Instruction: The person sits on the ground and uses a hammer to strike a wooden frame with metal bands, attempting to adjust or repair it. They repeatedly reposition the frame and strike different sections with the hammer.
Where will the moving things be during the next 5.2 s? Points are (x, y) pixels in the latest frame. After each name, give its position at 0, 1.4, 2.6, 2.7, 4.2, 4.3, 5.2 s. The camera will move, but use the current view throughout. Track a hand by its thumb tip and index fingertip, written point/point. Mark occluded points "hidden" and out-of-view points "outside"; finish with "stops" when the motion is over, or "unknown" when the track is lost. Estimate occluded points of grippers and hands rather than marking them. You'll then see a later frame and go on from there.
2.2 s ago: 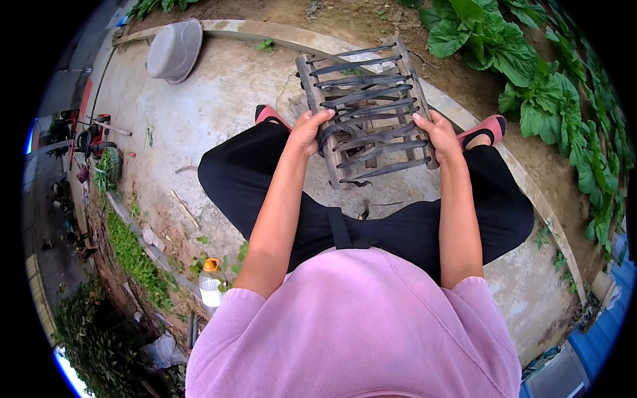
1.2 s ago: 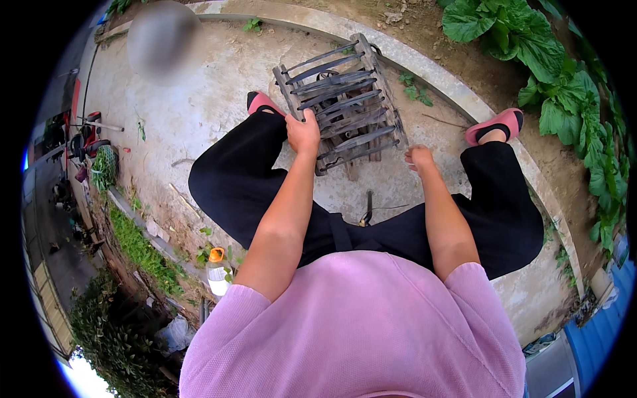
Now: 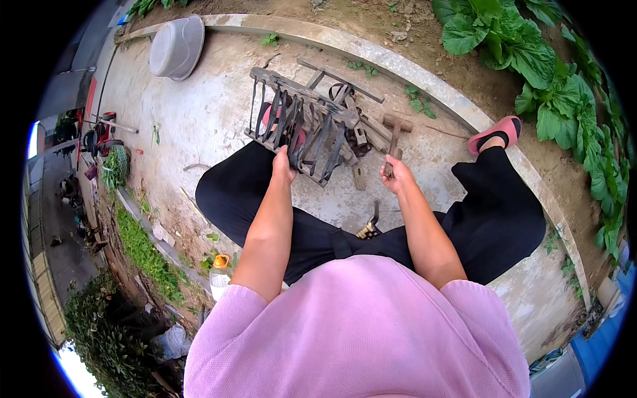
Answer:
wooden folding stool frame with black straps: (299, 124) (268, 124) (336, 145) (341, 141) (306, 132) (307, 131) (321, 84)
rusty hammer: (394, 141) (415, 173) (434, 168) (435, 161) (376, 183) (382, 182) (425, 184)
left hand: (284, 145)/(294, 143) (271, 160)/(290, 149) (307, 150)/(299, 147) (310, 146)/(302, 142) (304, 128)/(279, 125) (306, 127)/(278, 123) (313, 89)/(277, 63)
right hand: (387, 155)/(385, 162) (408, 169)/(401, 173) (424, 173)/(424, 176) (425, 171)/(426, 175) (379, 222)/(381, 222) (386, 220)/(387, 221) (419, 212)/(419, 213)

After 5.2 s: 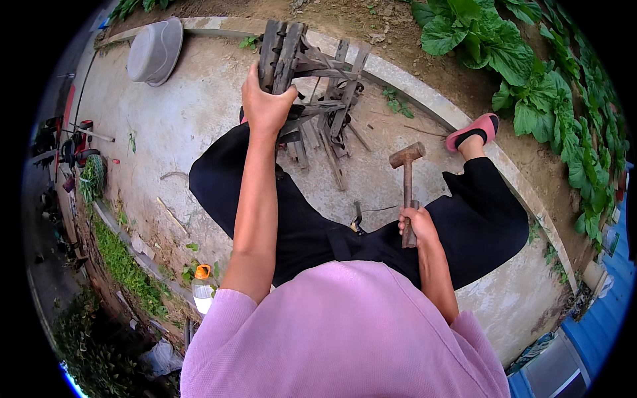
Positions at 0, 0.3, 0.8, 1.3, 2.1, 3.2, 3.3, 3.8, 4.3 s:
wooden folding stool frame with black straps: (304, 85) (255, 91) (303, 130) (218, 119) (206, 157) (369, 108) (365, 102) (360, 115) (362, 94)
rusty hammer: (407, 182) (406, 177) (400, 182) (398, 177) (330, 142) (431, 139) (442, 122) (430, 105) (437, 97)
left hand: (295, 89)/(260, 63) (244, 102)/(201, 86) (289, 105)/(285, 105) (130, 134)/(152, 113) (136, 217)/(141, 187) (375, 73)/(354, 69) (369, 70)/(345, 64) (342, 94)/(321, 88) (355, 69)/(335, 53)
right hand: (402, 210)/(402, 211) (400, 204)/(400, 208) (394, 204)/(394, 208) (391, 195)/(390, 198) (339, 164)/(343, 168) (421, 167)/(420, 169) (431, 157)/(431, 156) (419, 137)/(420, 142) (426, 135)/(427, 138)

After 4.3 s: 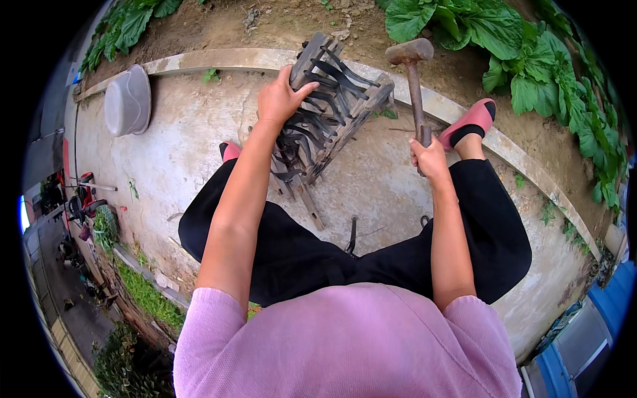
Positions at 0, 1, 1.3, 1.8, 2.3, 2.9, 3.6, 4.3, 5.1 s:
wooden folding stool frame with black straps: (328, 111) (344, 135) (339, 135) (334, 140) (337, 142) (335, 147) (331, 185) (360, 179) (343, 152)
rusty hammer: (415, 92) (426, 125) (428, 60) (375, 94) (377, 39) (369, 95) (386, 126) (391, 175) (385, 161)
left hand: (313, 86)/(288, 72) (316, 115)/(313, 97) (309, 112)/(306, 96) (306, 119)/(300, 105) (307, 120)/(300, 108) (304, 128)/(297, 116) (310, 194)/(296, 187) (392, 234)/(358, 187) (343, 193)/(315, 157)
right hand: (410, 140)/(412, 142) (421, 171)/(423, 171) (435, 125)/(437, 122) (404, 130)/(405, 124) (406, 92)/(408, 87) (403, 125)/(405, 119) (411, 181)/(413, 177) (387, 216)/(386, 216) (381, 197)/(380, 202)

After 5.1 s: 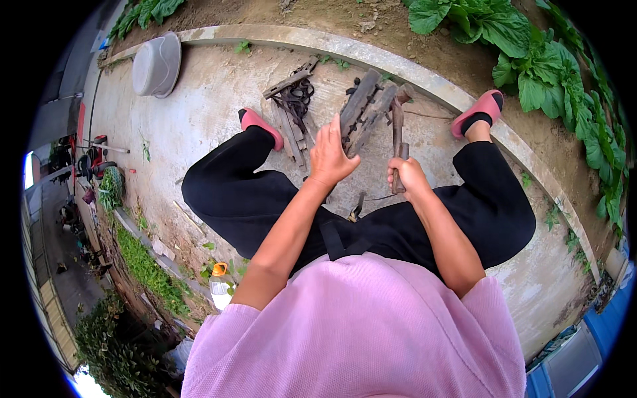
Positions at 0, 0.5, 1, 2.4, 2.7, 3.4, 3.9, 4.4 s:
wooden folding stool frame with black straps: (360, 114) (330, 86) (316, 73) (311, 82) (308, 72) (300, 77) (280, 60) (277, 65)
rusty hammer: (398, 129) (419, 127) (415, 61) (378, 113) (394, 51) (405, 48) (384, 84) (336, 163)
left hand: (355, 155)/(334, 113) (322, 98)/(299, 64) (307, 86)/(296, 54) (302, 96)/(292, 63) (295, 90)/(284, 60) (284, 99)/(270, 69) (263, 84)/(241, 57) (269, 89)/(242, 64)
right hand: (391, 163)/(390, 168) (407, 161)/(407, 165) (416, 113)/(415, 111) (379, 130)/(385, 138) (393, 85)/(401, 96) (398, 86)/(403, 92) (385, 119)/(390, 127) (348, 187)/(354, 188)

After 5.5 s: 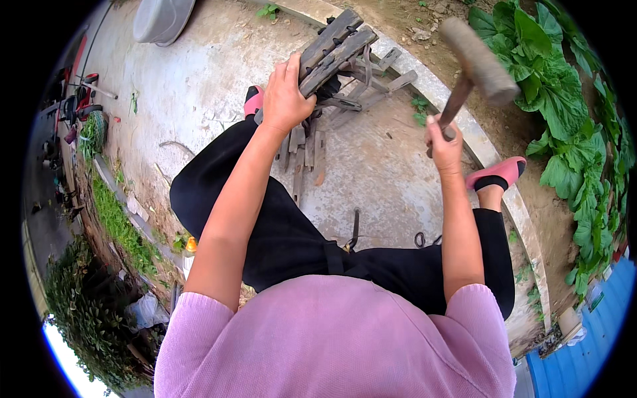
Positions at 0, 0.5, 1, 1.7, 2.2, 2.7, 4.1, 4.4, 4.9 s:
wooden folding stool frame with black straps: (333, 72) (323, 71) (333, 71) (332, 73) (328, 70) (321, 67) (294, 86) (297, 78) (335, 85)
rusty hammer: (461, 92) (401, 101) (450, 78) (487, 55) (405, 116) (477, 65) (389, 171) (394, 184) (397, 187)
weathered wooden crossbar: hidden hidden hidden hidden hidden hidden (370, 163) (361, 180) (366, 179)
left hand: (309, 91)/(299, 51) (301, 97)/(283, 63) (317, 92)/(304, 54) (308, 91)/(293, 55) (307, 94)/(298, 56) (295, 83)/(276, 52) (278, 108)/(253, 83) (285, 107)/(257, 84) (313, 105)/(303, 71)
right hand: (428, 124)/(430, 130) (411, 146)/(419, 146) (417, 115)/(419, 122) (456, 91)/(458, 103) (401, 142)/(405, 152) (441, 103)/(444, 113) (380, 188)/(384, 195) (383, 196)/(385, 204) (392, 191)/(391, 199)

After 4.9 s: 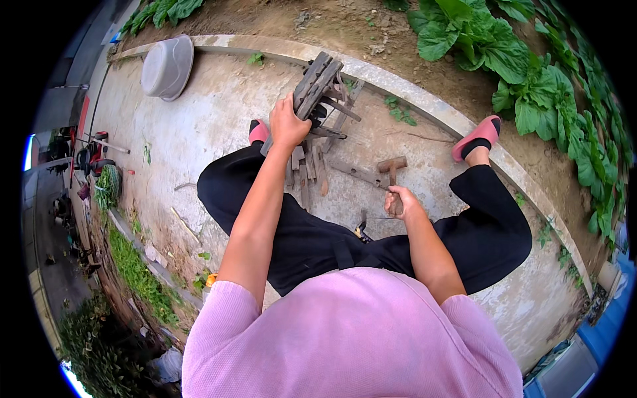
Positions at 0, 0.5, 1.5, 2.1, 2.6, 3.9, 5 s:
wooden folding stool frame with black straps: (317, 98) (322, 94) (313, 97) (313, 96) (315, 95) (318, 103) (300, 99)
rusty hammer: (393, 180) (393, 178) (383, 103) (395, 44) (374, 114) (386, 118) (387, 115)
left hand: (303, 117)/(290, 92) (311, 112)/(301, 85) (307, 113)/(296, 87) (304, 114)/(290, 88) (309, 114)/(297, 86) (310, 124)/(297, 93) (292, 129)/(272, 103)
right hand: (389, 185)/(391, 192) (390, 189)/(391, 194) (388, 129)/(394, 137) (405, 84)/(416, 92) (386, 134)/(392, 141) (397, 143)/(403, 146) (389, 152)/(394, 156)

